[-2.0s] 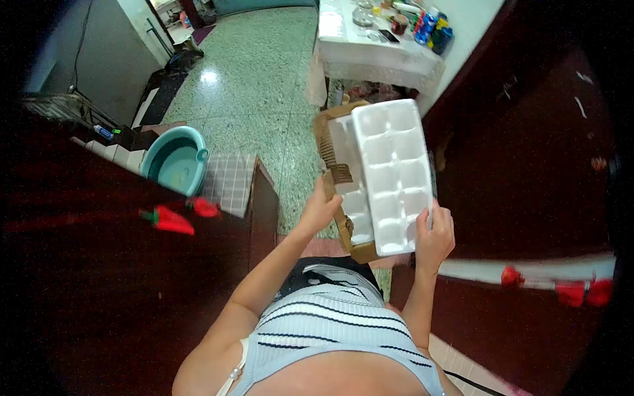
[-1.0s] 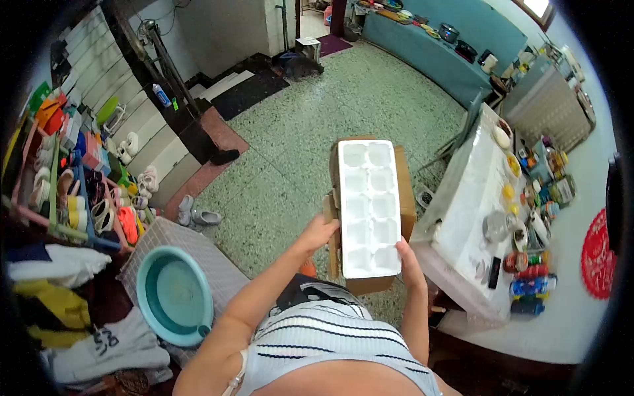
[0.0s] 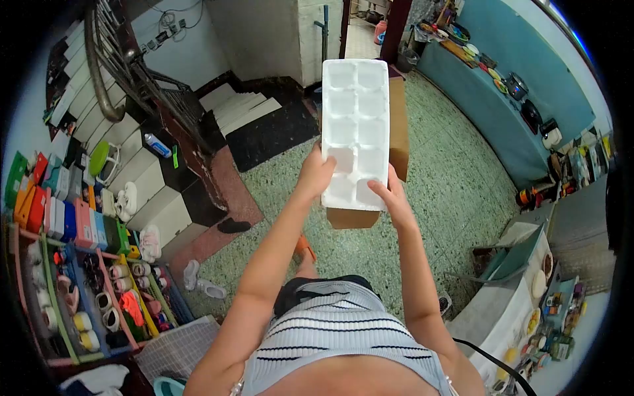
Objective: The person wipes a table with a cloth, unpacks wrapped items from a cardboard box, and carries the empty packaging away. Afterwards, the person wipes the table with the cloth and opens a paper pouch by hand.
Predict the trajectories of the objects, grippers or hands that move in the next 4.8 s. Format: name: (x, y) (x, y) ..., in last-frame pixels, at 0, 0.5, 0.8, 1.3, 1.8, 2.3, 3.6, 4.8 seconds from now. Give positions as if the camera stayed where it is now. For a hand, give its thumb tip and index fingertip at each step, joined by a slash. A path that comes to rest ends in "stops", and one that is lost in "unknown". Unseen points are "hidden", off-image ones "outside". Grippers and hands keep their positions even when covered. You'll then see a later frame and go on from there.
white foam compartment tray: (355, 134) (335, 74) (342, 65) (353, 54) (354, 47) (340, 52) hidden hidden
empty brown cardboard box: (395, 148) (364, 82) (363, 65) (367, 52) (353, 56) (332, 45) hidden hidden
left hand: (333, 157)/(330, 140) (318, 96)/(318, 88) (327, 84)/(323, 76) (345, 76)/(343, 74) (350, 66)/(340, 66) (304, 83)/(297, 86) outside unknown
right hand: (370, 183)/(378, 158) (341, 109)/(352, 102) (348, 95)/(355, 91) (360, 78)/(364, 77) (359, 63)/(363, 68) (300, 102)/(294, 103) outside outside

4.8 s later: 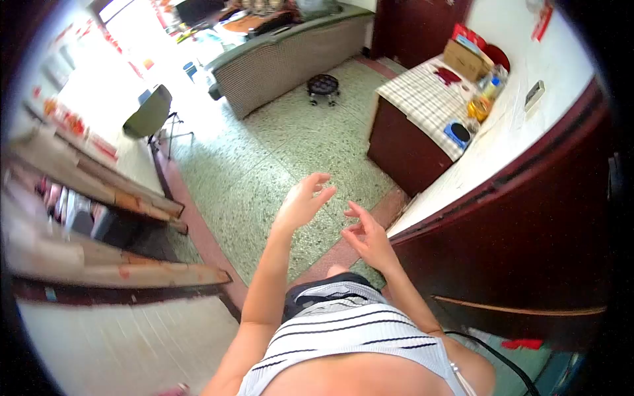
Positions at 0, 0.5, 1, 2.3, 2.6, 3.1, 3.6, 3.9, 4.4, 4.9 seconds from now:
dark red cloth: (447, 75) (447, 75) (447, 75) (450, 73) (451, 77) (467, 85) (445, 74) (457, 78) (435, 70) (458, 82)
left hand: (334, 191)/(327, 179) (317, 94)/(317, 89) (338, 45)/(339, 44) (429, 55)/(430, 59) (439, 64)/(447, 66) (435, 71)/(448, 73) (435, 70)/(447, 71) (433, 68)/(446, 70) (429, 66)/(443, 70) (423, 62)/(434, 65)
right hand: (348, 232)/(354, 203) (351, 105)/(363, 96) (357, 78)/(367, 75) (437, 71)/(454, 74) (442, 73)/(453, 73) (469, 83)/(478, 88) (436, 66)/(446, 69) (457, 75)/(466, 80) (429, 64)/(436, 68) (453, 75)/(460, 80)

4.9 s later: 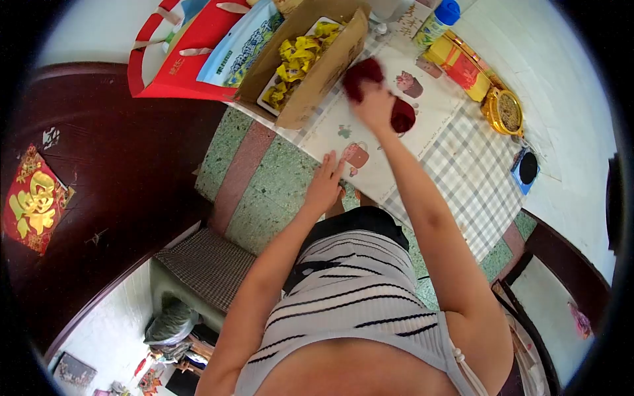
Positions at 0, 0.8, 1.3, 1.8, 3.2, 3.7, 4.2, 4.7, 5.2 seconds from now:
dark red cloth: (376, 94) (336, 142) (377, 142) (391, 141) (376, 137) (347, 96) (382, 86) (351, 68) (352, 65)
cardboard box of yellow wrapped items: (302, 62) (302, 62) (310, 59) (317, 68) (467, 182) stops
left hand: (339, 187)/(342, 159) (305, 156)/(274, 135) (271, 72)/(250, 55) (272, 59)/(265, 55) (298, 138)/(294, 128) (290, 111)/(290, 98) (303, 90)/(300, 72) stops
right hand: (351, 101)/(361, 84) (331, 163)/(325, 144) (349, 139)/(368, 117) (335, 93)/(329, 94) (356, 151)/(361, 117) (376, 83)/(373, 94) (456, 64)/(441, 56) (314, 41)/(324, 22) (322, 37)/(328, 20)

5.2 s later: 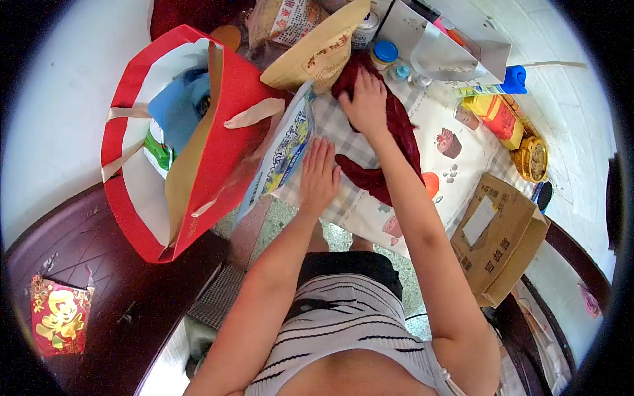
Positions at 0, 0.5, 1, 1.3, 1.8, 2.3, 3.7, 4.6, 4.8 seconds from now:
dark red cloth: (388, 127) (434, 173) (421, 194) (400, 164) (386, 167) (378, 166) (391, 149) (394, 137) (384, 137)
right hand: (351, 92)/(358, 68) (435, 152)/(441, 135) (400, 206)/(396, 199) (373, 160)/(366, 145) (333, 216)/(335, 202) (313, 196)/(306, 184) (358, 192)/(357, 183) (349, 153)/(357, 140) (329, 192)/(333, 179)

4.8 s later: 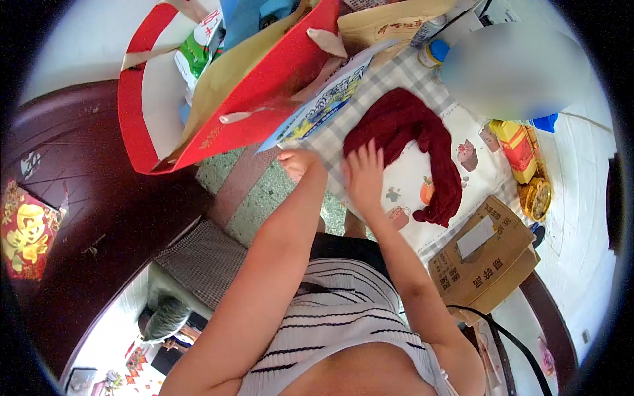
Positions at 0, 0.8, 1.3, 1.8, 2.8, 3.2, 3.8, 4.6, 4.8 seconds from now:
dark red cloth: (411, 129) (422, 114) (429, 125) (430, 139) (411, 137) (414, 122) (413, 126) (422, 116) (413, 133)
right hand: (345, 164)/(352, 153) (366, 90)/(375, 79) (371, 94)/(381, 83) (370, 131)/(382, 116) (339, 182)/(348, 166) (343, 151)/(354, 135) (349, 154)/(358, 139) (357, 104)/(367, 94) (342, 166)/(352, 153)

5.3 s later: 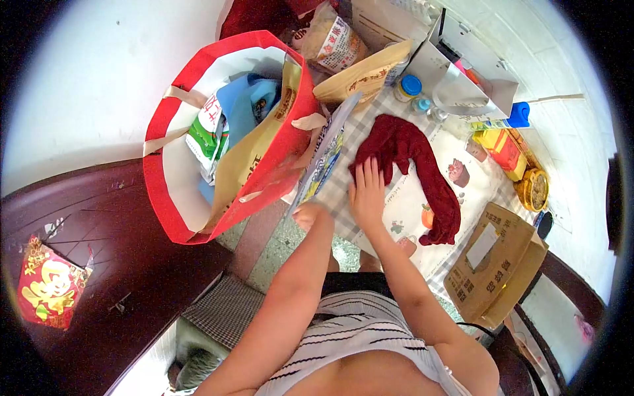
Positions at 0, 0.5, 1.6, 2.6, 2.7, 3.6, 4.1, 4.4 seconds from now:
dark red cloth: (411, 156) (405, 161) (395, 181) (407, 186) (408, 182) (430, 176) (426, 169) (417, 161)
right hand: (353, 178)/(362, 162) (348, 205)/(349, 191) (344, 225)/(340, 212) (358, 247)/(361, 232) (353, 222)/(359, 206) (394, 197)/(406, 179) (363, 186)/(376, 164) (346, 195)/(359, 169)

